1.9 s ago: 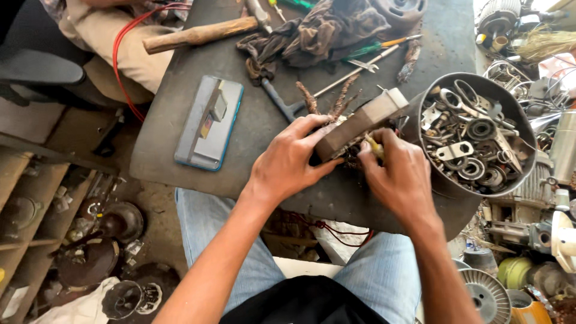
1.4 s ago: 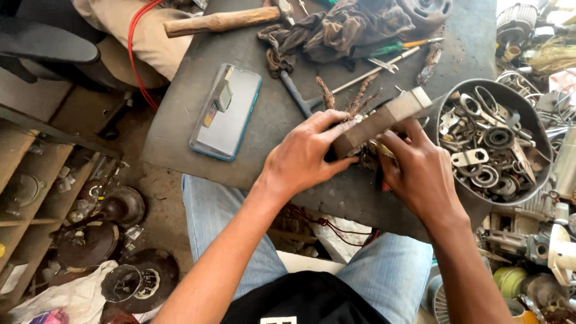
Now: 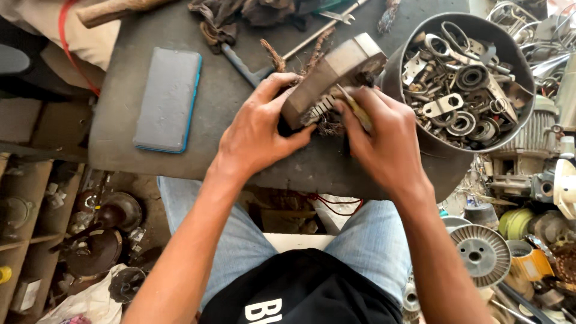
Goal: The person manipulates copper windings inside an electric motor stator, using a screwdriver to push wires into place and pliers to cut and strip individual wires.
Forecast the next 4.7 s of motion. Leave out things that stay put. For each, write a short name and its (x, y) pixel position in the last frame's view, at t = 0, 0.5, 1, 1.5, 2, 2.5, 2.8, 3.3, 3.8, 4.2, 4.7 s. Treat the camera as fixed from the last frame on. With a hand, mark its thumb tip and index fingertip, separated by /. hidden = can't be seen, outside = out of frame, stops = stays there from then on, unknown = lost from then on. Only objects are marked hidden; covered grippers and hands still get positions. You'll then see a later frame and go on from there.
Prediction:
metal motor stator with copper windings: (333, 83) (335, 83) (332, 83) (331, 78) (332, 80) (330, 79) (334, 80) (330, 79) (332, 82) (330, 90) (328, 100)
small yellow screwdriver with red cap: (358, 112) (338, 140) (339, 137) (344, 112) (338, 117) (336, 110) (337, 113) (322, 118) (358, 135) (381, 150) (377, 146)
left hand: (310, 128)/(307, 85) (316, 128)/(308, 86) (313, 127)/(311, 89) (308, 125)/(303, 74) (308, 126)/(305, 77) (305, 126)/(304, 76) (307, 127)/(307, 78) (308, 124)/(304, 84) (305, 126)/(303, 74) (306, 132)/(303, 92) (306, 137)/(302, 94)
right hand: (341, 109)/(345, 97) (324, 139)/(331, 129) (320, 131)/(329, 125) (331, 114)/(341, 106) (347, 123)/(338, 103) (346, 112)/(342, 97) (352, 111)/(347, 99) (336, 117)/(337, 106) (353, 126)/(348, 107) (376, 159)/(392, 140) (364, 164)/(375, 141)

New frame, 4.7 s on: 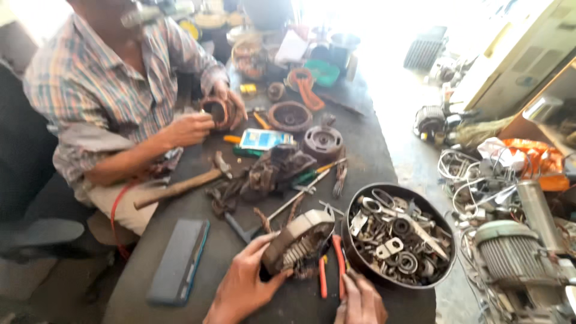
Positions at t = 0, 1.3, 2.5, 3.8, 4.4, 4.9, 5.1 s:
metal motor stator with copper windings: (300, 243) (301, 243) (303, 237) stops
small yellow screwdriver with red cap: (352, 274) hidden (341, 250) stops
red-handled pliers: (330, 257) (341, 253) (317, 313) (361, 274) (312, 294) stops
right hand: (342, 292)/(345, 270) (338, 261)/(352, 267) outside/(310, 321) (349, 286)/(356, 281) outside/(304, 299) outside/(317, 301) outside/(315, 303)

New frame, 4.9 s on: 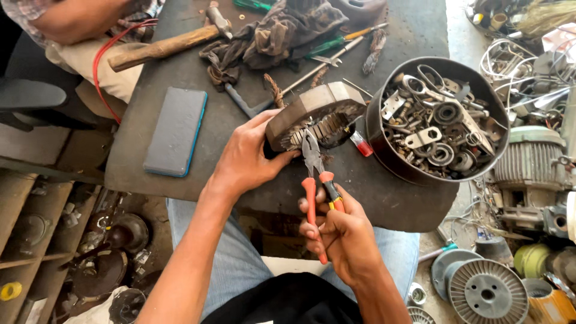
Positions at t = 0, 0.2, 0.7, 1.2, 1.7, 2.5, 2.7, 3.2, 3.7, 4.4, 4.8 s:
metal motor stator with copper windings: (316, 117) (316, 119) (316, 120) (315, 116) (315, 119) (312, 124) (311, 127) (306, 124) (312, 118) stops
small yellow screwdriver with red cap: (358, 140) (358, 140) (358, 140) (358, 140) (358, 140) (358, 140) (358, 140) (350, 141) (363, 164) (363, 184) (331, 176)
red-handled pliers: (318, 182) (317, 181) (319, 169) (317, 160) (354, 201) (366, 193) (362, 171) (357, 162) stops
left hand: (295, 153)/(294, 119) (295, 153)/(295, 122) (295, 153)/(295, 122) (292, 151)/(293, 126) (294, 155)/(292, 117) (295, 158)/(286, 121) (295, 157)/(286, 124) (289, 156)/(282, 101) (288, 153)/(270, 105) (297, 165)/(270, 118) (297, 160)/(268, 117)
right hand: (325, 229)/(321, 193) (324, 227)/(319, 195) (330, 213)/(320, 182) (328, 191)/(315, 164) (366, 243)/(343, 194) (360, 224)/(369, 200) (347, 202)/(360, 177) (346, 165)/(357, 144) (362, 180)/(368, 174) (345, 185)/(372, 178) (327, 178)/(338, 169)

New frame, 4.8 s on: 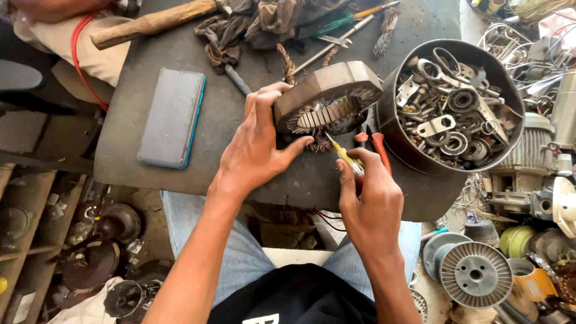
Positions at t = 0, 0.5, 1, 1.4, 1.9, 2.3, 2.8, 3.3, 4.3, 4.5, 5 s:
metal motor stator with copper windings: (328, 99) (329, 99) (328, 100) (325, 104) (328, 105) (325, 99) (331, 98) (326, 96) (325, 100) (333, 100) (319, 108)
small yellow screwdriver with red cap: (347, 159) (336, 153) (336, 153) (341, 152) (339, 143) (354, 116) (328, 123) (346, 115) (394, 94) (402, 94) (395, 98)
left hand: (310, 142)/(282, 96) (311, 138)/(282, 89) (312, 139)/(286, 86) (317, 144)/(286, 89) (317, 136)/(293, 96) (313, 127)/(293, 95) (312, 125)/(294, 93) (305, 127)/(287, 91) (289, 137)/(281, 92) (257, 132)/(273, 108) (266, 110)/(288, 99)
right hand: (344, 161)/(355, 152) (345, 155)/(343, 151) (337, 159)/(342, 152) (338, 149)/(345, 141) (333, 142)/(337, 135) (354, 122)/(364, 110) (335, 133)/(330, 115) (328, 115)/(332, 115) (377, 67)/(364, 51) (385, 68)/(368, 57) (382, 77)/(370, 63)

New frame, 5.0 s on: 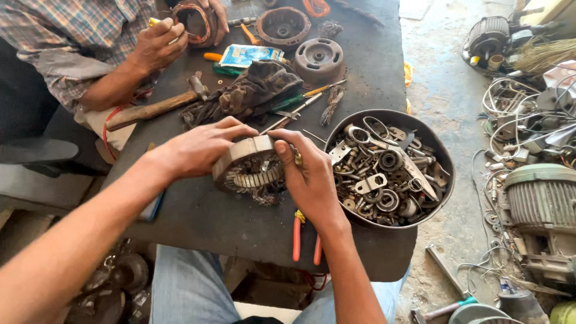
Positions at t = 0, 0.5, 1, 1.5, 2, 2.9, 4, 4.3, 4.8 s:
metal motor stator with copper windings: (252, 165) (251, 168) (237, 168) (237, 163) (237, 161) (243, 158) (258, 153) (259, 157) (268, 162)
small yellow screwdriver with red cap: (297, 157) (298, 162) (290, 159) (289, 155) (288, 153) (283, 151) (300, 180) (289, 206) (296, 206)
left hand: (221, 165)/(240, 156) (224, 170)/(245, 156) (240, 210)/(234, 204) (246, 203)/(241, 202) (242, 200)/(235, 189) (253, 204)/(248, 203) (253, 183)/(218, 145) (257, 188)/(222, 150) (263, 190)/(239, 157)
right hand: (277, 142)/(273, 131) (276, 144)/(271, 134) (267, 145)/(263, 135) (267, 139)/(264, 130) (267, 137)/(265, 127) (265, 135)/(262, 123) (287, 159)/(288, 139) (277, 209)/(296, 188) (289, 200)/(292, 189)

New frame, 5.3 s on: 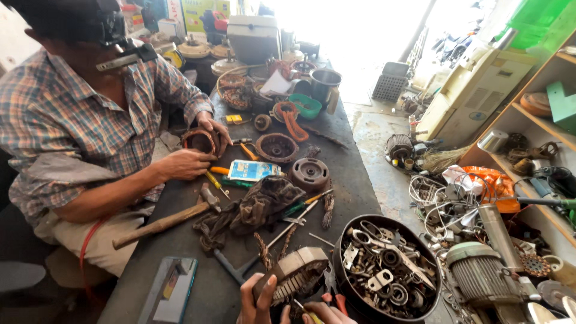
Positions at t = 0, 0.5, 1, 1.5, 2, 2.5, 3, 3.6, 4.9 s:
metal motor stator with copper windings: (295, 274) (294, 266) (297, 265) (299, 266) (301, 264) (304, 260) (302, 260) (299, 257) (301, 263)
small yellow screwdriver with red cap: (312, 317) (313, 311) (310, 310) (311, 307) (315, 307) (313, 306) (305, 299) (305, 300) (305, 287)
left hand: (286, 304)/(275, 275) (285, 304)/(268, 264) (287, 301)/(272, 266) (286, 300)/(273, 266) (288, 298)/(274, 266) (292, 295)/(275, 260) (294, 294)/(275, 261) (291, 290)/(272, 263) (283, 286)/(278, 267)
right hand: (307, 311)/(308, 300) (305, 310)/(306, 294) (302, 314)/(303, 296) (304, 313)/(304, 294) (305, 305)/(304, 295) (306, 303)/(305, 296) (310, 302)/(305, 296) (302, 297)/(303, 289) (294, 289)/(302, 278)

